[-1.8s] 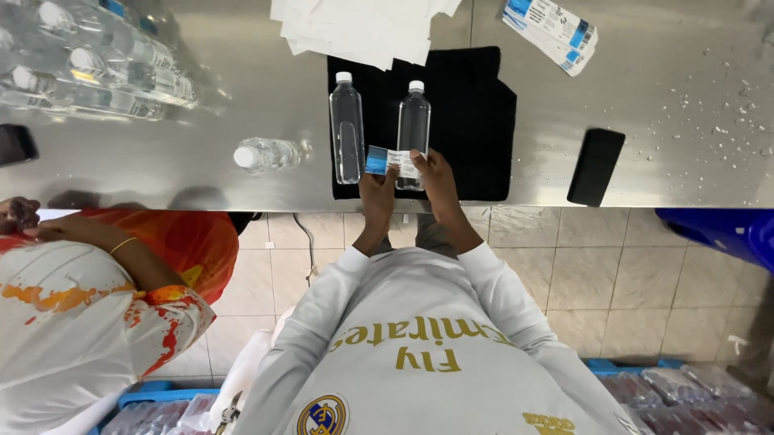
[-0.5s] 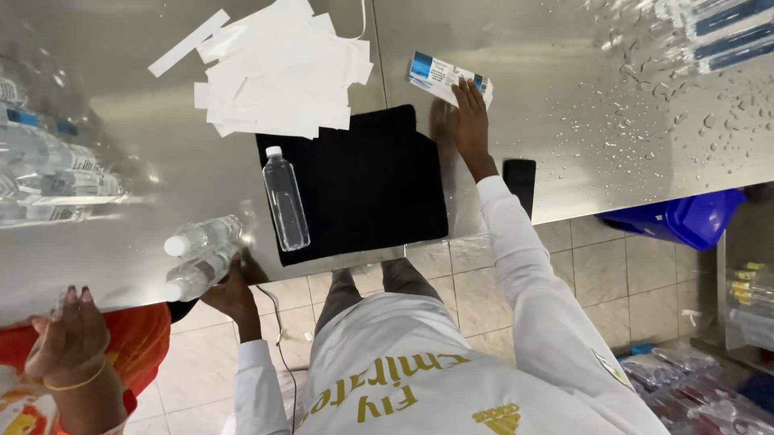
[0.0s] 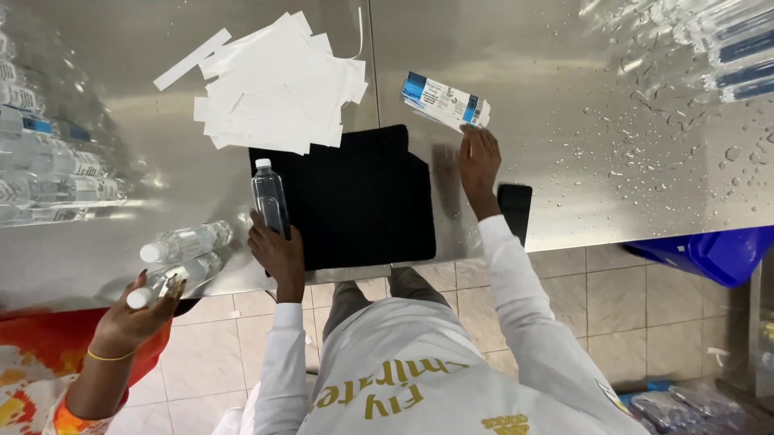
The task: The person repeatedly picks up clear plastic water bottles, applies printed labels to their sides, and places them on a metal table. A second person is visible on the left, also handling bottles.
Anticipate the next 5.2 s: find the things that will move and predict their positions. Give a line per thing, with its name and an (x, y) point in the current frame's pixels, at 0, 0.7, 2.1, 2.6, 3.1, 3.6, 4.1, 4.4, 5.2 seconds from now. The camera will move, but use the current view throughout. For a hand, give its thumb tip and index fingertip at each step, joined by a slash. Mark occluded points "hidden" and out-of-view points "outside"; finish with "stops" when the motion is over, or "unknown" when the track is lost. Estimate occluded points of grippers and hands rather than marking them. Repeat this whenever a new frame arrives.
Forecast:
clear water bottle with white cap: (271, 205) (343, 204) stops
blue and white printed label: (445, 100) (402, 210) (366, 268) (372, 250) (445, 199) (422, 215) (399, 240) (367, 251) (301, 230)
wide white backing strip: hidden hidden hidden hidden (305, 213) (284, 129) stops
left hand: (289, 228)/(250, 211) (379, 195)/(366, 180) (352, 222)/(353, 218) (365, 225)/(370, 216) (272, 232)/(278, 235) (397, 198)/(397, 184) (388, 215)/(394, 204) (365, 218)/(372, 207) (260, 228)/(264, 215)
right hand: (467, 136)/(461, 127) (424, 211)/(421, 200) (369, 236)/(374, 222) (373, 232)/(377, 224) (488, 200)/(491, 200) (428, 197)/(431, 186) (400, 212)/(397, 207) (380, 209)/(379, 212) (421, 143)/(421, 110)

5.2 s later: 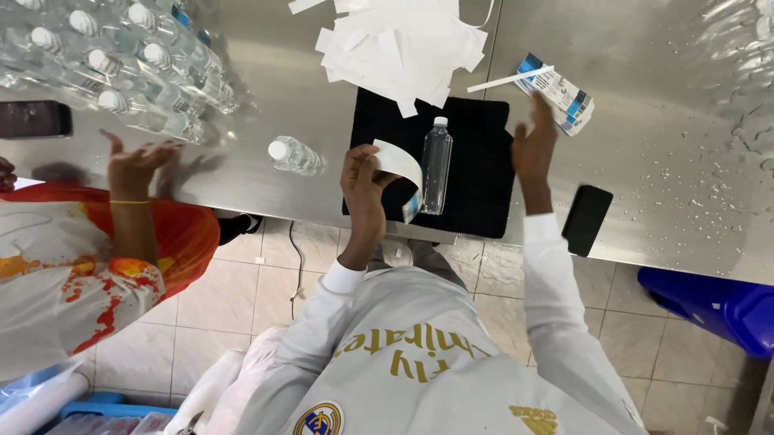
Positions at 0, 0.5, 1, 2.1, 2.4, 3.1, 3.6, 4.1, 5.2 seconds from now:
clear water bottle with white cap: (435, 167) (435, 167) (435, 167) (435, 167) (436, 166) (420, 160) (428, 176) (364, 233) (329, 182)
blue and white printed label: (406, 172) (441, 171) (430, 191) (429, 197) (424, 196) (403, 182) (411, 187) hidden (308, 184)
left hand: (370, 159)/(376, 149) (420, 175)/(397, 133) (415, 183)/(411, 183) (419, 191)/(416, 192) (415, 189)/(414, 197) (400, 182)/(395, 185) (403, 215)/(393, 184) (384, 216)/(387, 201) (362, 211)/(334, 205)
right hand: (521, 124)/(536, 91) (443, 196)/(451, 167) (520, 196)/(466, 198) (446, 196)/(448, 198) (448, 203)/(471, 186) (406, 186)/(408, 179) (389, 199)/(412, 157) (365, 266)/(365, 202) (592, 225)/(596, 228)

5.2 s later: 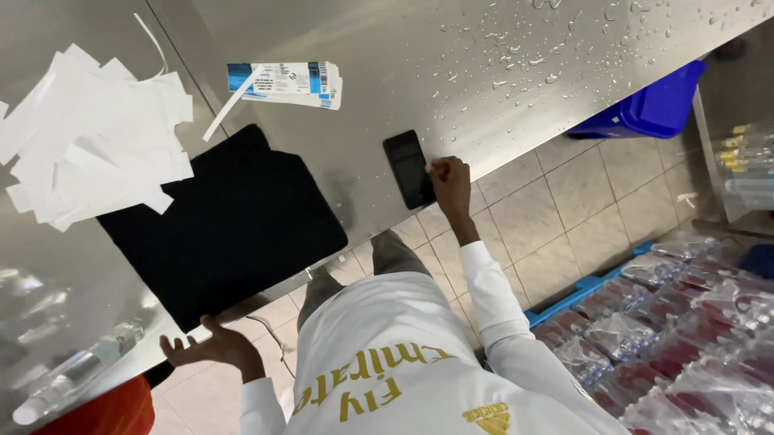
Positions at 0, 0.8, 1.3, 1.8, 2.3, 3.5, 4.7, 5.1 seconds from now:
clear water bottle with white cap: hidden hidden hidden hidden hidden (295, 218) (171, 267) (171, 267)
clear water bottle with white cap: hidden hidden hidden hidden outside (307, 199) (233, 229) (226, 231)
clear water bottle with white cap: hidden hidden hidden hidden outside (330, 200) (277, 201) (277, 201)
blue and white printed label: hidden hidden hidden hidden hidden hidden (286, 70) (325, 67)
left hand: (199, 319)/(163, 339) (364, 211)/(352, 196) (352, 205)/(343, 191) (505, 17)/(492, 5) outside (321, 202)/(285, 192) (257, 230)/(203, 214) (264, 218)/(235, 206)
right hand: (428, 166)/(435, 165) (419, 147)/(423, 143) (423, 136)/(425, 136) (573, 38)/(594, 22) outside (312, 208)/(314, 206) (314, 93)/(300, 69) (361, 57)/(351, 49)

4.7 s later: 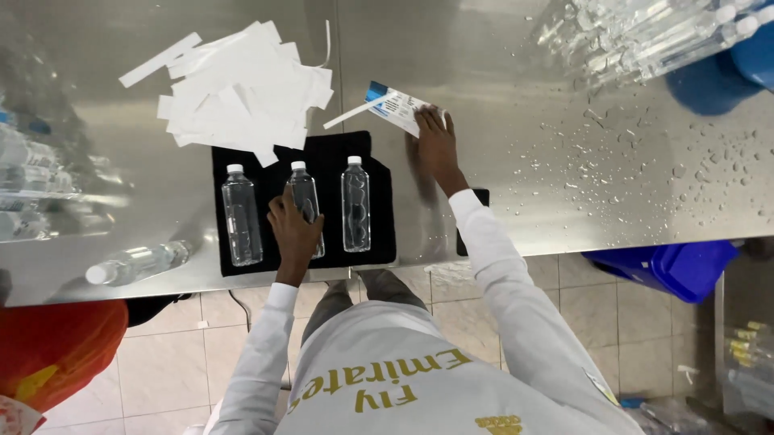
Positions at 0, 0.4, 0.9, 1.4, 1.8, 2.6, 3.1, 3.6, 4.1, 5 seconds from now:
blue and white printed label: (405, 108) (438, 118) (407, 199) (348, 218) (323, 249) (328, 252) (371, 210) (361, 224) (377, 210) (352, 202)
wide white backing strip: hidden hidden hidden hidden hidden hidden hidden hidden (320, 201) (306, 241)
left hand: (321, 220)/(288, 186) (344, 210)/(328, 190) (382, 193)/(373, 179) (338, 220)/(339, 212) (311, 241)/(317, 233) (333, 216)/(343, 208) (336, 211)/(333, 199) (345, 219)/(342, 208) (303, 204)/(299, 198) (280, 222)/(304, 222)
right hand: (417, 133)/(416, 111) (471, 123)/(464, 114) (434, 222)/(434, 210) (348, 230)/(350, 212) (307, 251)/(316, 229) (343, 231)/(352, 211) (401, 218)/(410, 207) (351, 227)/(352, 208) (405, 216)/(406, 215) (369, 194)/(370, 192)

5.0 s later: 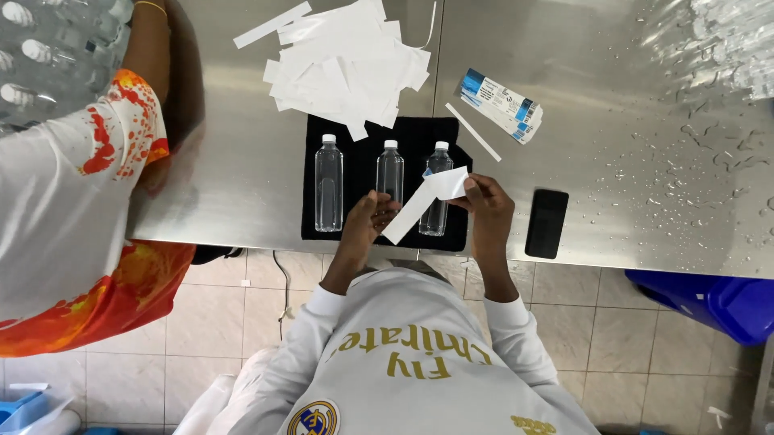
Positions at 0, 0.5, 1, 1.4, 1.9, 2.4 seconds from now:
blue and white printed label: (444, 184) (424, 205) (499, 144) (399, 179) (394, 212) (400, 220)
wide white backing strip: (408, 214) (364, 141) (334, 91) (337, 85) hidden hidden
left hand: (371, 193)/(388, 197) (422, 194)/(433, 184) (284, 81)/(277, 88) (388, 172)/(393, 174) (394, 200)/(395, 192) (360, 228)/(353, 209)
right hand: (468, 178)/(464, 176) (427, 202)/(425, 196) (545, 155)/(540, 151) (418, 229)/(403, 224) (435, 213)/(435, 200) (406, 218)/(409, 217)

